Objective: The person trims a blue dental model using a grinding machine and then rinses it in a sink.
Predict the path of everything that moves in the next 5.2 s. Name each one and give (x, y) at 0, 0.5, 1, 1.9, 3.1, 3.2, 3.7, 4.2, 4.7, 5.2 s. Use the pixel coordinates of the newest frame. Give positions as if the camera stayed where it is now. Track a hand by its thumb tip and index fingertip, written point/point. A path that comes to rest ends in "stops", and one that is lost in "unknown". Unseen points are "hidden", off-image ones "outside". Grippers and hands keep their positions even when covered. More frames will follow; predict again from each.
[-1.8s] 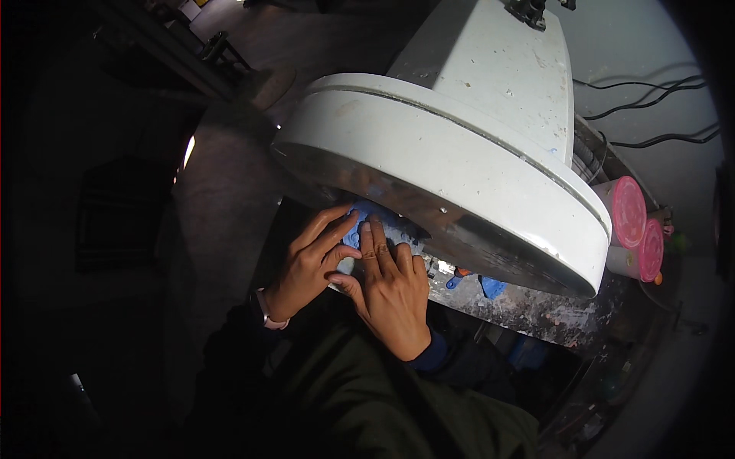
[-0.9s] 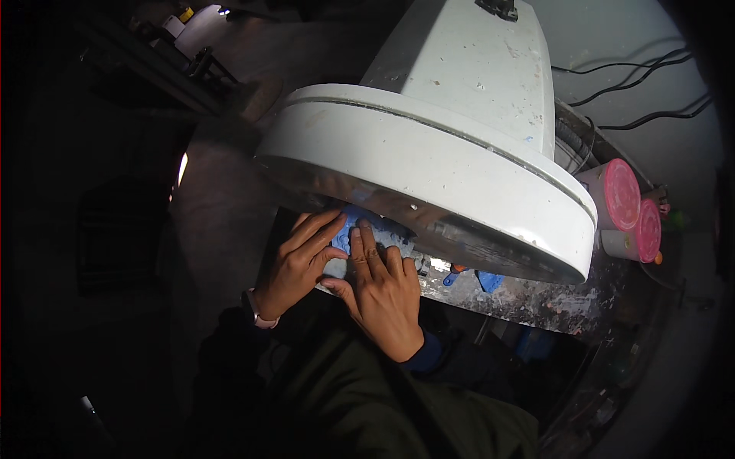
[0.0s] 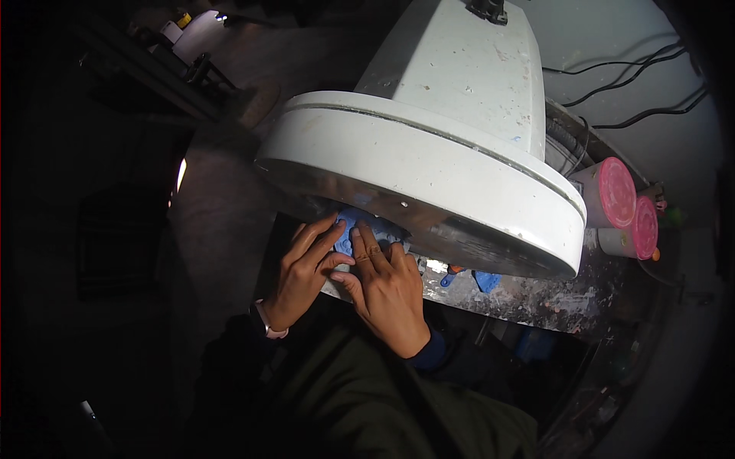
left hand: (343, 255)/(344, 219) (337, 258)/(346, 225) (343, 240)/(348, 215) (338, 226)/(338, 211) (336, 219)/(341, 210) (336, 219)/(340, 210) (333, 219)/(336, 214) (331, 216)/(335, 211) (334, 225)/(332, 208) (336, 223)/(330, 217)
right hand: (333, 272)/(359, 228) (340, 281)/(363, 243) (348, 265)/(359, 233) (343, 267)/(354, 240) (346, 270)/(350, 229) (345, 269)/(349, 229) (343, 269)/(347, 230) (343, 268)/(345, 233) (336, 266)/(342, 231) (338, 281)/(357, 247)

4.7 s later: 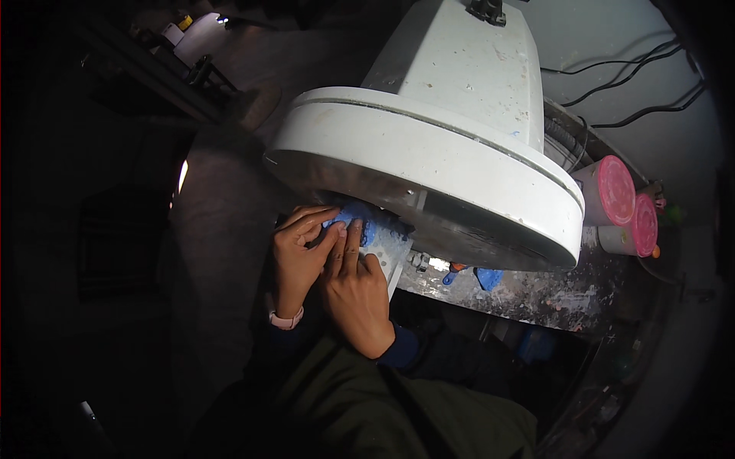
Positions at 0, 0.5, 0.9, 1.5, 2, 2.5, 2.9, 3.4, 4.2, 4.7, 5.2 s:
left hand: (337, 223)/(335, 207) (339, 221)/(333, 215) (339, 219)/(334, 215) (340, 220)/(338, 213) (343, 217)/(338, 210) (345, 213)/(331, 216) (343, 211)/(331, 214) (341, 210)/(327, 219) (341, 206)/(329, 211) (349, 241)/(354, 222) (344, 239)/(352, 226)
right hand: (339, 263)/(345, 229) (341, 278)/(359, 245) (341, 276)/(360, 243) (340, 276)/(358, 242) (337, 276)/(354, 241) (336, 276)/(351, 241) (332, 278)/(348, 243) (339, 273)/(345, 243) (352, 274)/(345, 239) (375, 254)/(370, 238) (375, 253)/(367, 238)

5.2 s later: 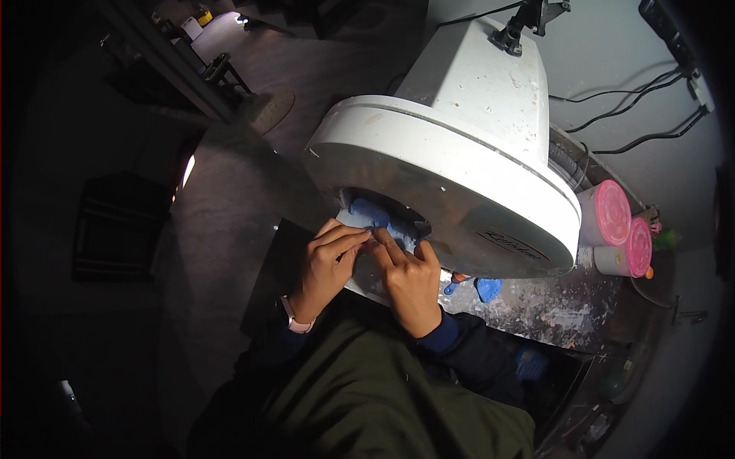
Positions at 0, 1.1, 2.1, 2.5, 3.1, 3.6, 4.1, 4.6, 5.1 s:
blue horseshoe-shaped dental model: (371, 215) (372, 216) (375, 220) (362, 236) (362, 236) (362, 235) (362, 225) (359, 221) (358, 218)
left hand: (357, 241)/(367, 229) (356, 239)/(365, 227) (354, 240)/(362, 229) (344, 245)/(344, 224) (349, 240)/(349, 222) (350, 240)/(344, 214) (366, 227)/(361, 205) (359, 217)/(356, 204) (353, 209)/(349, 211)
right hand: (386, 257)/(380, 242) (382, 260)/(378, 243) (377, 263)/(373, 241) (377, 263)/(368, 243) (372, 253)/(369, 242) (374, 256)/(371, 246) (370, 247)/(375, 239) (366, 242)/(371, 233) (365, 238)/(366, 228)

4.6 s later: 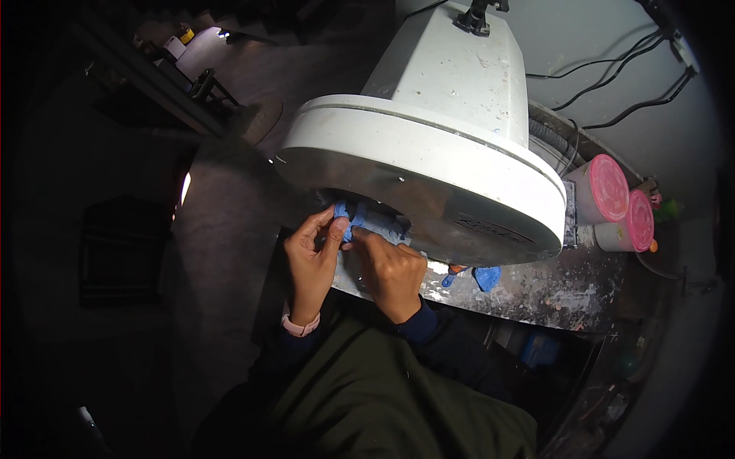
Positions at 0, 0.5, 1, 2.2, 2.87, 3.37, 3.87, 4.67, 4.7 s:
blue horseshoe-shaped dental model: (345, 221) (343, 218) (342, 211) (361, 266) (348, 228) (352, 216) stops
left hand: (343, 217)/(340, 204) (337, 210)/(334, 212) (339, 212)/(334, 206) (351, 276)/(352, 259) (352, 232)/(338, 210) (364, 222)/(346, 208) (366, 220)/(344, 212) (355, 216)/(336, 210) (355, 216)/(334, 210)
right hand: (354, 241)/(357, 232) (353, 238)/(352, 228) (357, 240)/(355, 228) (381, 257)/(378, 251) (364, 266)/(363, 241) (354, 252)/(367, 230) stops

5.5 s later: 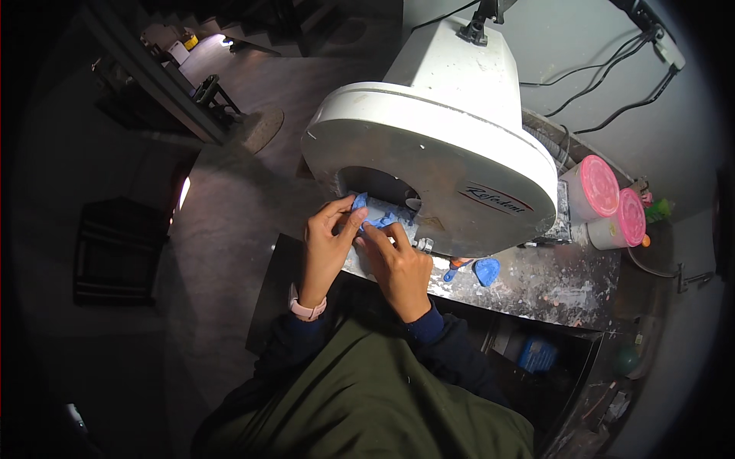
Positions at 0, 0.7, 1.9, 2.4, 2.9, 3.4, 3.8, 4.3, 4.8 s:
blue horseshoe-shaped dental model: (371, 215) (369, 208) (330, 208) (426, 304) (511, 282) (618, 280) (612, 277) (630, 284) (641, 280)
blue solid rounded dental model: (486, 271) (486, 271) (486, 271) (475, 262) (524, 300) (622, 289) (616, 285) (632, 293) (644, 285)
left hand: (361, 209)/(356, 196) (363, 206)/(357, 202) (326, 206)/(322, 187) (424, 315)/(418, 282) (521, 266)/(524, 271) (622, 276)/(621, 274) (617, 274)/(615, 272) (635, 281)/(633, 282) (647, 280)/(644, 279)
right hand: (365, 239)/(370, 222) (371, 230)/(370, 217) (391, 272)/(397, 254) (464, 264)/(484, 249) (511, 301)/(536, 278) (661, 265)/(667, 259) (661, 261)/(676, 251) (678, 286)/(678, 287) (674, 285)/(676, 284)

